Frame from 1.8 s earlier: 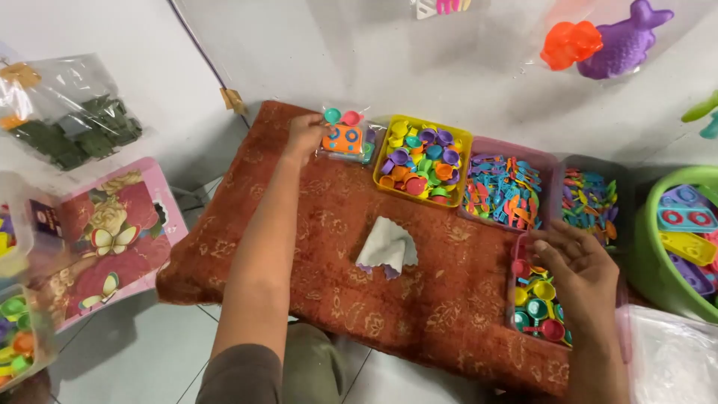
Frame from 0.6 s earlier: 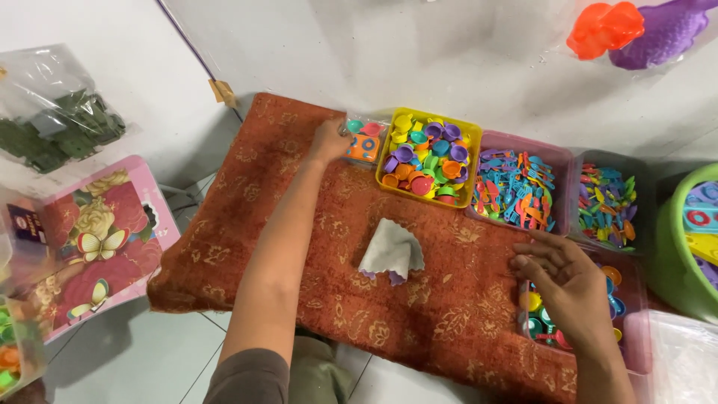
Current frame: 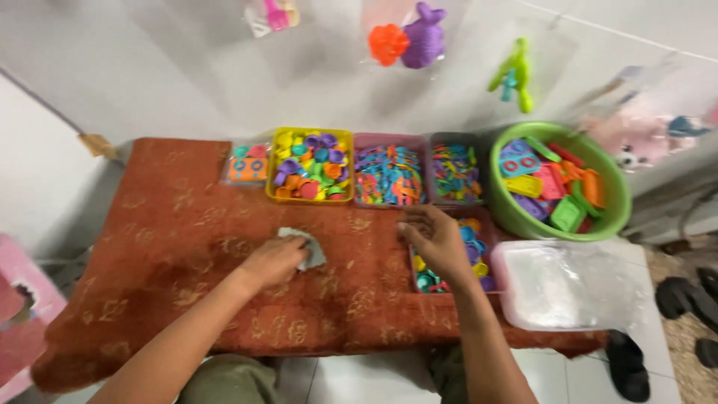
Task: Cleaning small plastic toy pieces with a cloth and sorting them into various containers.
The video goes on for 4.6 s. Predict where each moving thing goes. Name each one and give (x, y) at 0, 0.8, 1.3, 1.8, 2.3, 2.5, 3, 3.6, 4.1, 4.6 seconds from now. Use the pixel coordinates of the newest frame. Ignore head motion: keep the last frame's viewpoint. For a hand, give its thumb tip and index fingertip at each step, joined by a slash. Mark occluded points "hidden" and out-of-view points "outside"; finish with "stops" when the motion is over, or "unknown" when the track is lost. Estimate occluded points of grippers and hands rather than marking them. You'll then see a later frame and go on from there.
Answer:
purple and grey cleaning cloth: (305, 247) (377, 278) (391, 253) (378, 233) (372, 227) (370, 227) (368, 214) (372, 248) (372, 240) (363, 225)
yellow toy stove: (524, 186) (524, 186) (566, 173) (377, 224) (386, 217) (387, 226) (379, 233) (376, 232) (393, 221) (393, 231)
left hand: (293, 267)/(299, 257) (351, 245)/(357, 245) (371, 231)/(375, 232) (362, 213)/(369, 211) (361, 210)/(374, 204) (353, 209)/(367, 200) (353, 210)/(368, 205) (370, 211)/(376, 226) (383, 223)/(383, 226) (391, 226)/(381, 222)
right hand: (399, 228)/(404, 210) (518, 190)/(525, 184) (578, 173)/(586, 178) (378, 248)/(379, 212) (382, 237)/(385, 215) (395, 247)/(384, 226) (379, 251)/(375, 240) (369, 249)/(373, 235) (385, 238)/(402, 199) (394, 230)/(407, 207)

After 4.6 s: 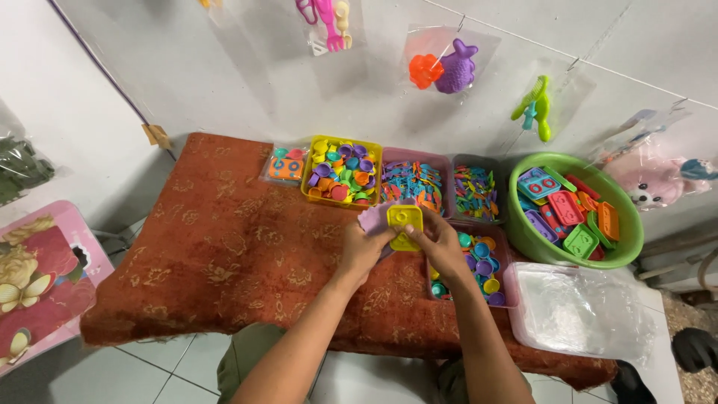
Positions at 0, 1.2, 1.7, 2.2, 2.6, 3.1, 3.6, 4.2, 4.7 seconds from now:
purple and grey cleaning cloth: (376, 219) (404, 228) (395, 204) (396, 212) (392, 214) (376, 216) (371, 215) (384, 211) (388, 216)
yellow toy stove: (405, 227) (391, 217) (382, 215) (391, 222) (387, 223) hidden hidden (385, 239) (380, 236)
left hand: (403, 223)/(393, 219) (384, 209)/(394, 204) (371, 203)/(387, 200) (392, 211)/(397, 207) (384, 205)/(386, 203) (362, 202)/(379, 209) (343, 196)/(365, 202) (377, 208)/(383, 204) (376, 214)/(385, 215)
right hand: (405, 227)/(418, 210) (407, 223)/(404, 207) (398, 228)/(388, 216) (405, 224)/(394, 213) (397, 228)/(389, 218) (381, 237)/(369, 223) (376, 241)/(362, 221) (394, 239)/(379, 217) (393, 236)/(384, 212)

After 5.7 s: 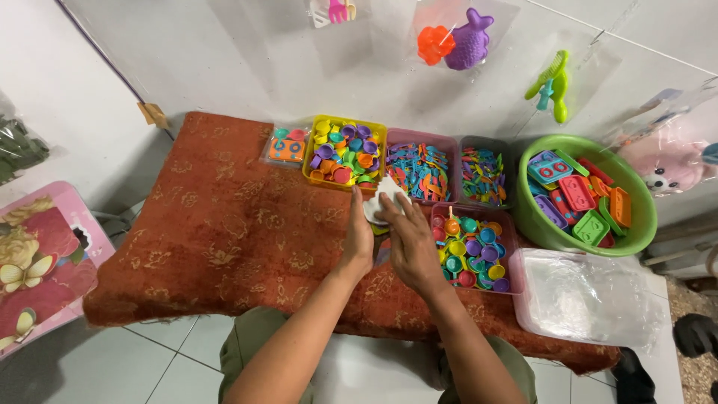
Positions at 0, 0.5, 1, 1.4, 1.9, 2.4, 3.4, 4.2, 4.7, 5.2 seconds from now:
yellow toy stove: (378, 222) (360, 212) (373, 222) (371, 213) (369, 212) (365, 208) (369, 212) (372, 214) (365, 214) (375, 213)
left hand: (353, 187)/(366, 185) (326, 190)/(364, 191) (345, 187)/(368, 187) (341, 190)/(371, 189) (338, 188)/(375, 185) (339, 187)/(374, 183) (333, 186)/(373, 188) (341, 191)/(367, 194) (329, 189)/(367, 190) (346, 189)/(370, 188)
right hand: (393, 223)/(373, 212) (383, 229)/(364, 228) (385, 226)/(365, 215) (395, 216)/(376, 204) (391, 225)/(377, 221) (385, 230)/(370, 229) (406, 216)/(391, 218) (400, 215)/(385, 206) (399, 219)/(388, 217) (400, 222)/(393, 205)

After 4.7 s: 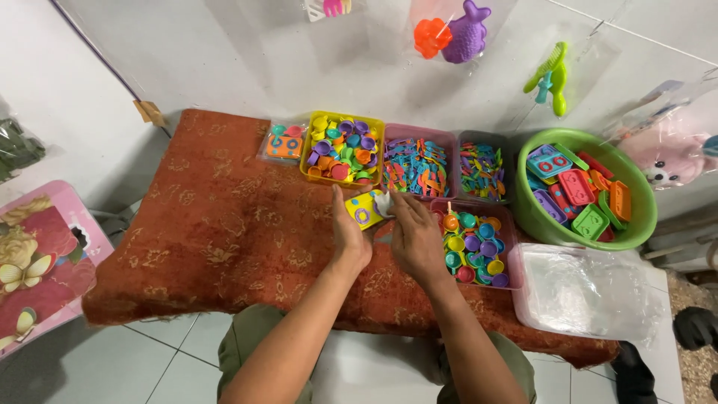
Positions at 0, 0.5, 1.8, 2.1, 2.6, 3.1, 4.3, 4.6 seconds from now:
yellow toy stove: (366, 210) (375, 210) (377, 223) (378, 216) (378, 202) (356, 203) (363, 202) (377, 207)
left hand: (329, 185)/(368, 186) (347, 185)/(370, 184) (359, 182)/(363, 183) (356, 172)/(360, 182) (367, 169)/(380, 183) (328, 178)/(361, 176) (329, 182)/(358, 175) (361, 182)/(384, 183)
right hand: (400, 216)/(388, 213) (401, 218)/(393, 201) (386, 223)/(370, 197) (375, 235)/(367, 203) (394, 223)/(384, 213) (378, 222)/(366, 200) (392, 222)/(381, 193) (401, 221)/(392, 191)

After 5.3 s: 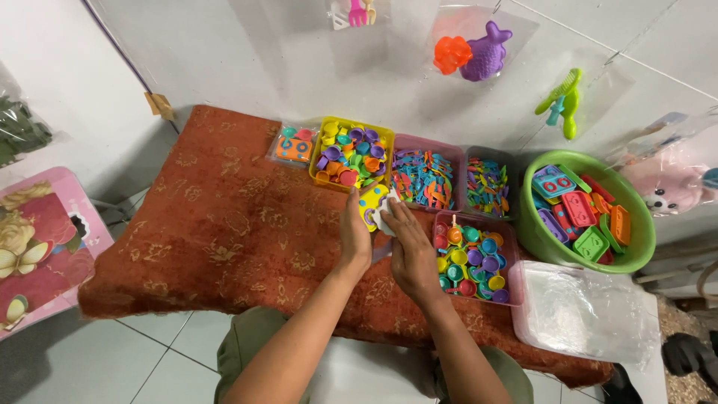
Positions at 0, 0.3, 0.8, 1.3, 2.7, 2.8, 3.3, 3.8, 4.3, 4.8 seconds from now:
purple and grey cleaning cloth: (385, 215) (392, 220) (396, 214) (388, 219) (401, 203) (403, 203) (403, 204) (418, 237) (419, 237) (419, 249)
yellow toy stove: (374, 206) (378, 208) (389, 215) (372, 206) (393, 227) (401, 227) (404, 231) (405, 224) (408, 223) (413, 223)
left hand: (352, 186)/(373, 180) (356, 189)/(378, 185) (374, 193)/(398, 192) (349, 192)/(375, 181) (388, 200)/(405, 197) (398, 208)/(417, 224) (404, 203)/(428, 213) (421, 238)/(420, 207) (417, 243)/(412, 197) (415, 240)/(421, 198)
right hand: (398, 232)/(378, 210) (406, 229)/(389, 212) (401, 234)/(390, 205) (389, 246)/(372, 223) (403, 229)/(391, 201) (412, 226)/(403, 196) (414, 221)/(406, 193) (436, 225)/(425, 204) (432, 223)/(425, 208) (439, 216)/(431, 196)

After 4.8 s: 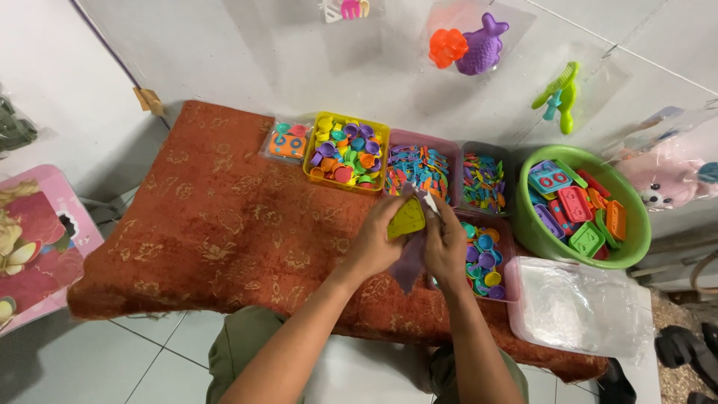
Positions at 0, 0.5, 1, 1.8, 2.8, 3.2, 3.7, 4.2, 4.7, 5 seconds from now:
purple and grey cleaning cloth: (413, 245) (413, 230) (414, 224) (419, 227) (408, 209) (404, 208) (386, 209) (378, 210) (384, 208) (383, 208)
yellow toy stove: (406, 219) (404, 212) (404, 225) (393, 220) (397, 230) (394, 228) (381, 225) (370, 222) (369, 212) (382, 227)
left hand: (409, 236)/(414, 193) (414, 227)/(406, 180) (400, 204)/(407, 184) (383, 197)/(397, 186) (383, 201)/(402, 209) (385, 203)/(397, 191) (363, 192)/(384, 187) (349, 190)/(369, 187) (350, 189)/(369, 187) (366, 194)/(375, 192)
right hand: (432, 211)/(424, 191) (432, 214)/(418, 204) (424, 208)/(407, 196) (446, 206)/(426, 220) (423, 208)/(408, 209) (411, 213)/(398, 219) (402, 221)/(390, 222) (398, 225)/(386, 218) (402, 221)/(392, 208) (401, 221)/(388, 213)

